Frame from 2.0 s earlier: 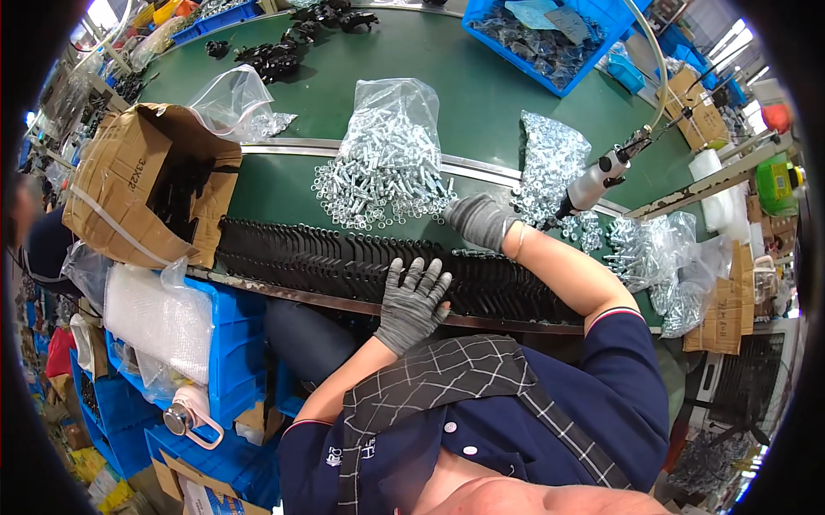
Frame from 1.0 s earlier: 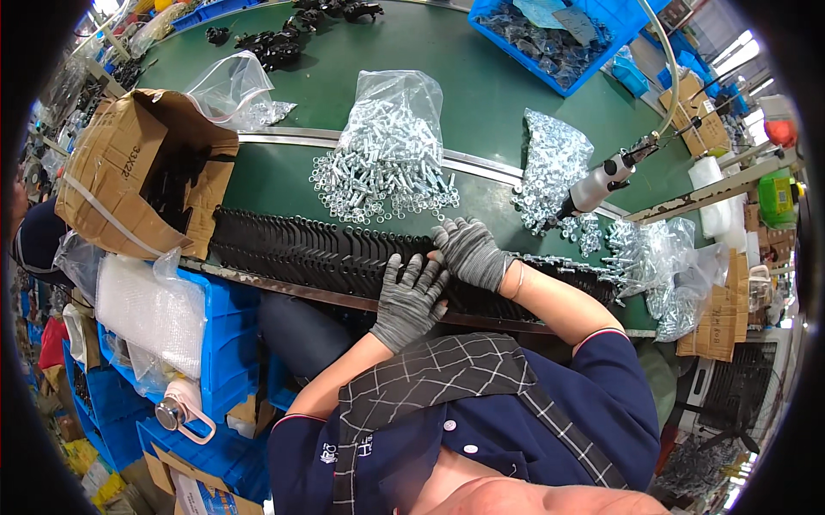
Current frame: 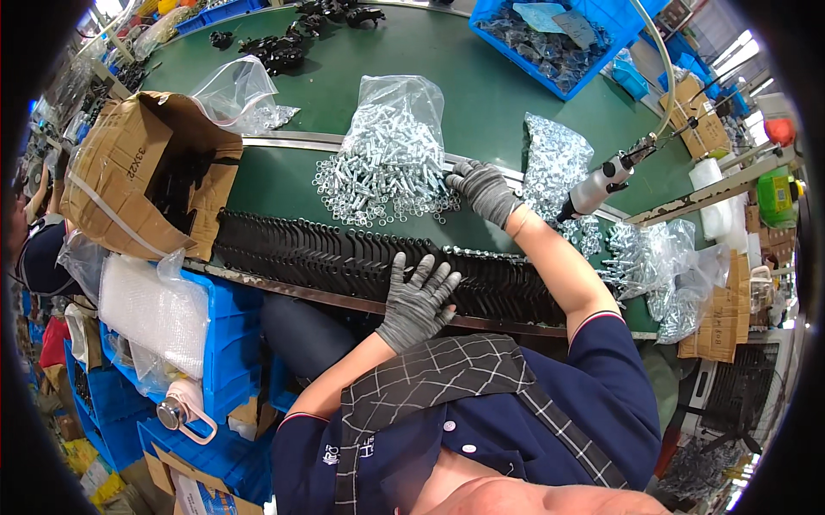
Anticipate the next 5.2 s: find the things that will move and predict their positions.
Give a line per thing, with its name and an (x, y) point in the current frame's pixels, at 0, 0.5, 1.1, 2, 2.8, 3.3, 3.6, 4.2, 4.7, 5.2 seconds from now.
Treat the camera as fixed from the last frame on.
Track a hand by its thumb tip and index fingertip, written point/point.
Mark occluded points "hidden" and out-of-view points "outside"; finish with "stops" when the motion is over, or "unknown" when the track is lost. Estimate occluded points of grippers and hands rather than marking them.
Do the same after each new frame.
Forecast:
small silver eye bolt: hidden (454, 201) (459, 205) (426, 235) (432, 241) (436, 245) (436, 245) (436, 245) hidden hidden
small silver eye bolt: hidden hidden hidden hidden hidden hidden (469, 200) (464, 198) (416, 239) (419, 241)
right hand: (455, 187)/(451, 177) (471, 210)/(463, 205) (467, 212)/(472, 209) (429, 252)/(430, 239) (417, 251)/(430, 232) (436, 186)/(448, 184) (472, 194)/(469, 199) (467, 212)/(469, 206) (423, 249)/(423, 241) (418, 249)/(423, 235)

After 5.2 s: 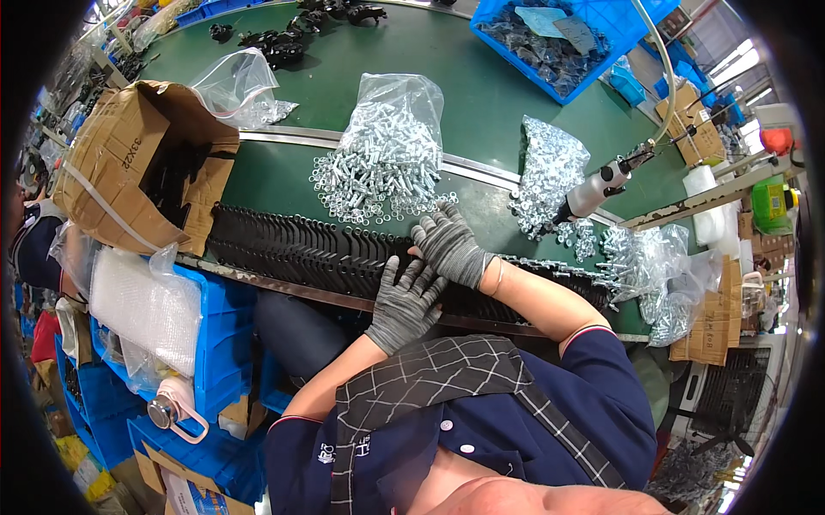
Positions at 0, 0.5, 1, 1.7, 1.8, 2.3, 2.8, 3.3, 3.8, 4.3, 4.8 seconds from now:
small silver eye bolt: hidden hidden hidden (454, 199) (451, 198) (459, 198) (410, 237) hidden hidden hidden (417, 240)
left hand: (439, 307)/(442, 278) (439, 306)/(442, 278) (436, 306)/(432, 272) stops
right hand: (416, 248)/(421, 234) (413, 250)/(417, 230) (421, 207)/(429, 197) (465, 194)/(461, 196) (463, 198)/(459, 198) (465, 205)/(470, 202) (417, 247)/(415, 238) (408, 246)/(412, 231) (405, 248)/(409, 226) (399, 242)/(408, 223) (426, 162)/(436, 161)

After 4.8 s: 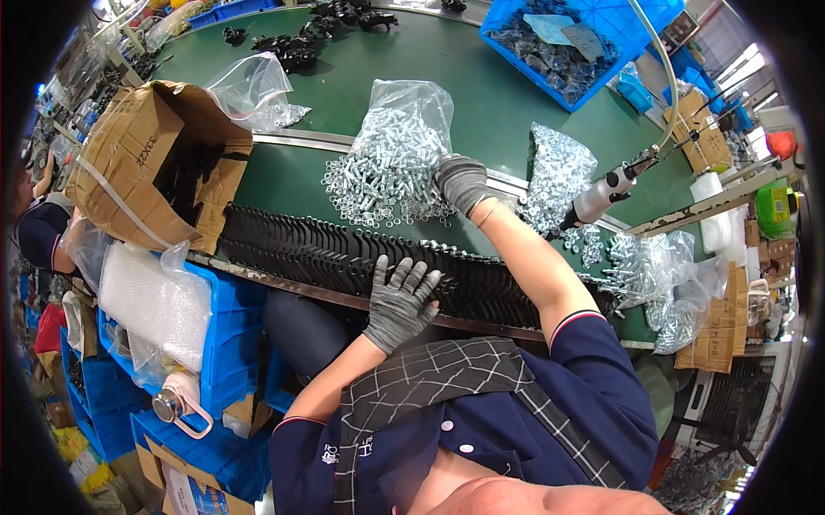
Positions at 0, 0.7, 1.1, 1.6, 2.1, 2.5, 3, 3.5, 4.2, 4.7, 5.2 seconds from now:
small silver eye bolt: hidden (467, 198) (463, 202) (408, 239) hidden hidden hidden hidden hidden (416, 243) (416, 243)
right hand: (437, 167)/(446, 166) (472, 203)/(471, 199) (466, 207)/(469, 204) (418, 251)/(415, 240) (409, 247)/(412, 230) (409, 246)/(411, 228) (411, 251)/(411, 232) (409, 250)/(412, 230) (406, 249)/(412, 227) (435, 183)/(442, 183) (469, 203)/(471, 200)

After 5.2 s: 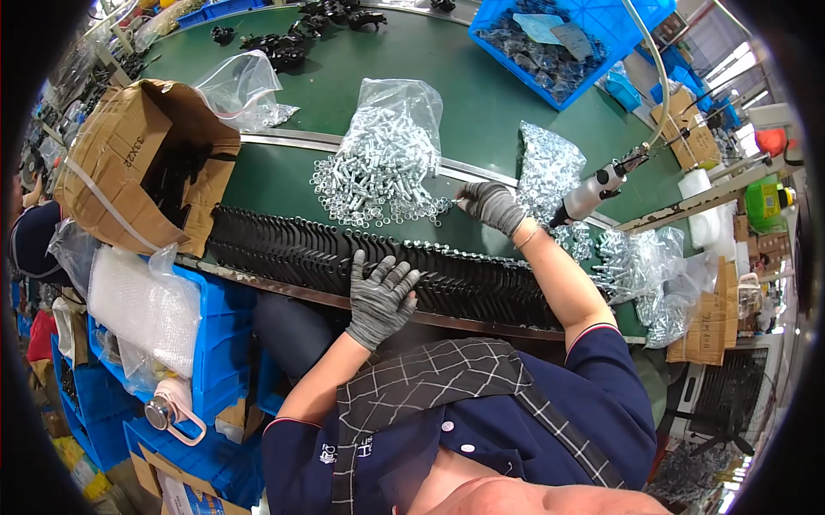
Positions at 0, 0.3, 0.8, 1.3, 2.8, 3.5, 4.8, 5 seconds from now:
small silver eye bolt: (454, 202) (462, 206) (415, 221) (398, 234) (401, 239) (401, 239) hidden hidden
small silver eye bolt: hidden hidden hidden hidden hidden (437, 214) (386, 228) (387, 229)
right hand: (462, 202)/(464, 199) (466, 207)/(467, 205) (421, 224)/(426, 222) (399, 245)/(402, 238) (428, 187)/(434, 187) (452, 224)/(447, 221) (384, 244)/(390, 224) (386, 248)/(392, 227)

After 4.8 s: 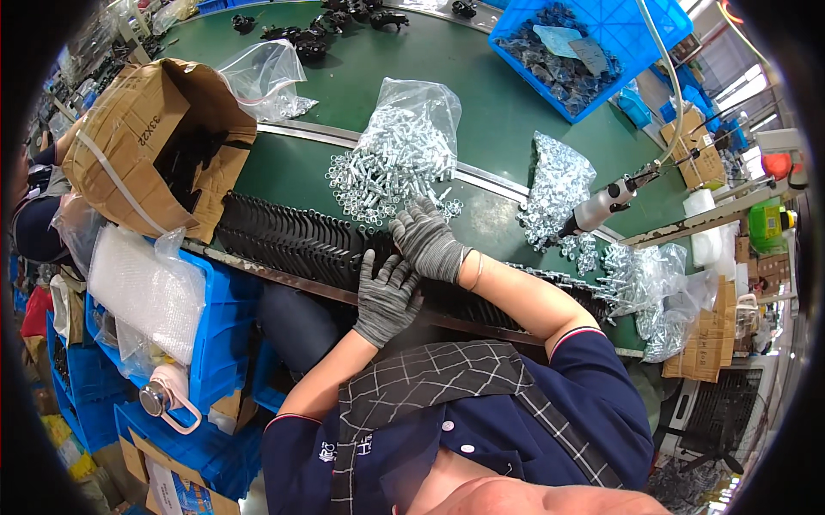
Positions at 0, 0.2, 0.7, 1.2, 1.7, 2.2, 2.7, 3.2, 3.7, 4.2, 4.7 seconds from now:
small silver eye bolt: hidden hidden hidden hidden (449, 214) (435, 219) (383, 229) (386, 231) (389, 233) stops
left hand: (419, 294)/(415, 272) (419, 294)/(414, 273) (418, 294)/(414, 268) (416, 287)/(405, 260) (405, 287)/(404, 267) (405, 287)/(405, 267) (406, 288)/(404, 265) (408, 288)/(405, 267) (407, 287)/(404, 267) (403, 282)/(396, 260) (408, 285)/(406, 263)
right hand: (390, 244)/(397, 225) (392, 248)/(399, 228) (387, 242)/(395, 224) (449, 194)/(443, 186) (455, 225)/(452, 223) (438, 223)/(442, 218) (391, 241)/(392, 233) (383, 244)/(390, 224) (382, 240)/(386, 217) (397, 221)/(411, 198) (442, 190)/(447, 186)

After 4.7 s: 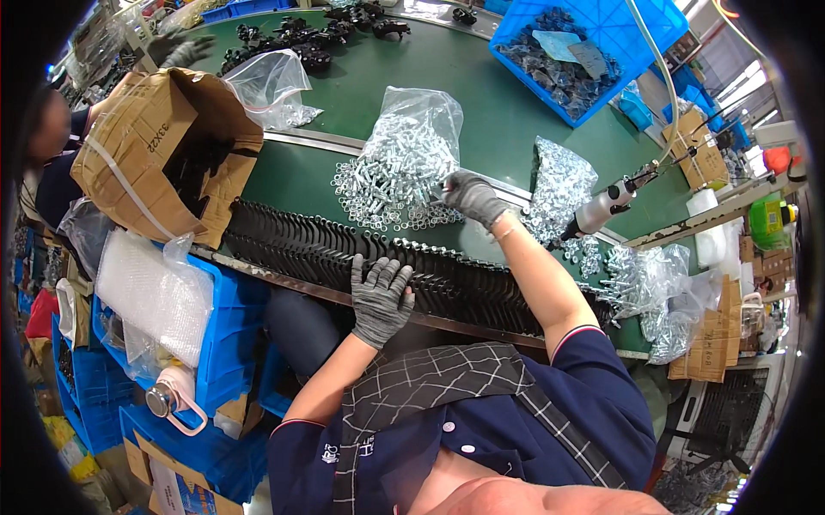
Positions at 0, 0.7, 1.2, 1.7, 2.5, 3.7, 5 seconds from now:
small silver eye bolt: (440, 192) (461, 211) (459, 204) (431, 213) (379, 230) hidden hidden
right hand: (441, 197)/(446, 193) (468, 214)/(471, 210) (462, 208)/(462, 206) (443, 207)/(442, 204) (383, 246)/(380, 229) (383, 243)/(378, 225) (379, 250)/(375, 224)

